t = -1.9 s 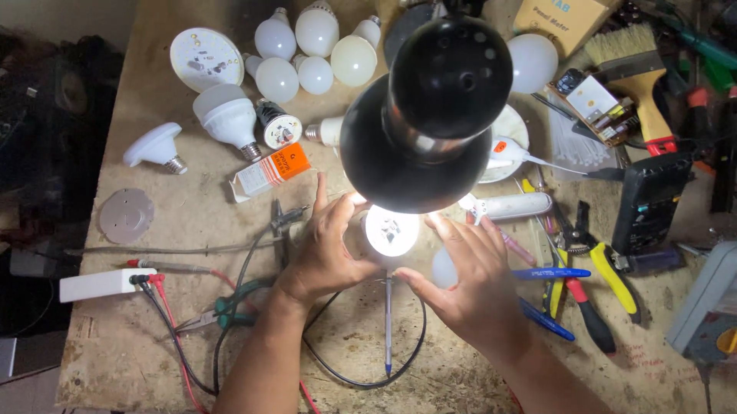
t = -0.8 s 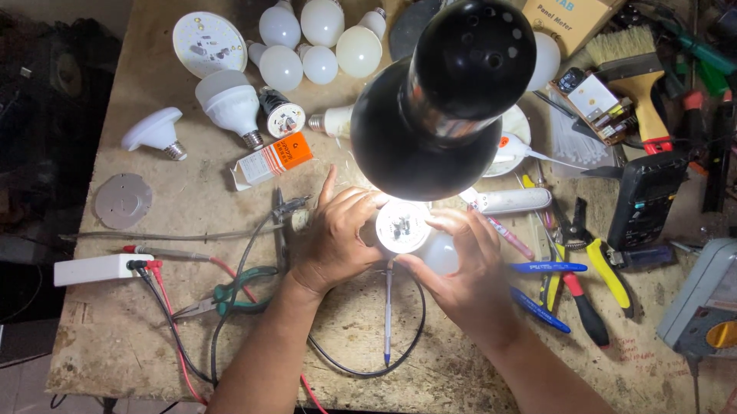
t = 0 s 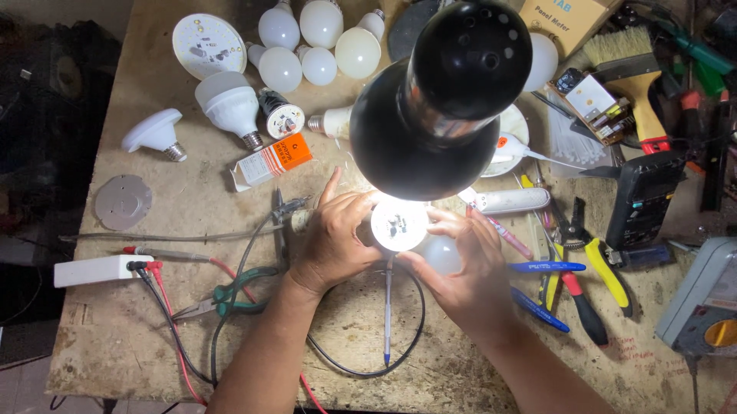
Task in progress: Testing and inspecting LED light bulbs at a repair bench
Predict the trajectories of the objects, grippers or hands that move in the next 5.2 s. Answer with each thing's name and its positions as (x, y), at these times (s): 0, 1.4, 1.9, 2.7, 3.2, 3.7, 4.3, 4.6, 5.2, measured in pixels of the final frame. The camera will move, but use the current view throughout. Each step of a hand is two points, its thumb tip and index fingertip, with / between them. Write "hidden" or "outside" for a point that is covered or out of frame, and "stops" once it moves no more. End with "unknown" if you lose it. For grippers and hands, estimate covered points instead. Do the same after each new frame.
left hand: (396, 237)/(384, 207) (388, 235)/(381, 204) (390, 235)/(382, 206) (399, 231)/(390, 201) (397, 228)/(384, 205) (386, 228)/(386, 201) (391, 231)/(386, 200) (383, 232)/(385, 197) (376, 233)/(384, 195)
right hand: (400, 263)/(431, 232) (405, 256)/(420, 236) (406, 256)/(420, 233) (405, 255)/(406, 227) (407, 251)/(402, 228) (409, 251)/(402, 228) (401, 254)/(414, 222) (403, 252)/(414, 227) (403, 253)/(415, 232)

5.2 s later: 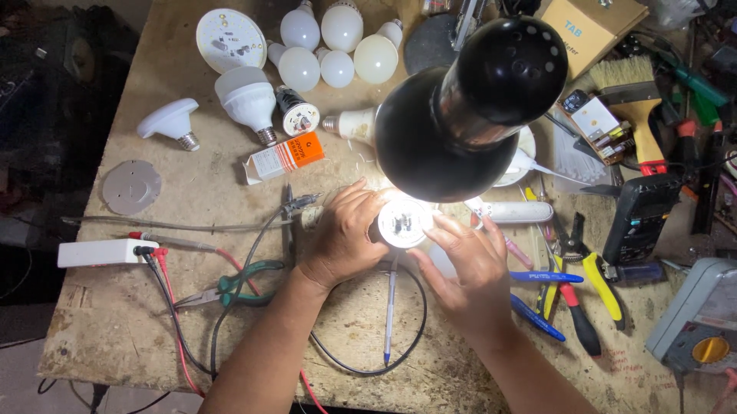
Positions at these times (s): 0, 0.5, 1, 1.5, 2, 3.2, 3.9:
open LED bulb with exposed circuit board: (404, 223) (390, 204) (390, 204) (391, 203) (391, 202) (311, 184) (365, 235)
left hand: (385, 234)/(397, 196) (379, 218)/(378, 179) (384, 217)/(380, 177) (384, 216)/(380, 176) (380, 217)/(379, 176) (354, 194)/(311, 162) (401, 261)/(358, 179)
right hand: (413, 254)/(425, 234) (411, 255)/(435, 222) (403, 261)/(425, 220) (402, 265)/(415, 232) (403, 267)/(420, 230) (366, 223)/(394, 186) (397, 280)/(408, 231)

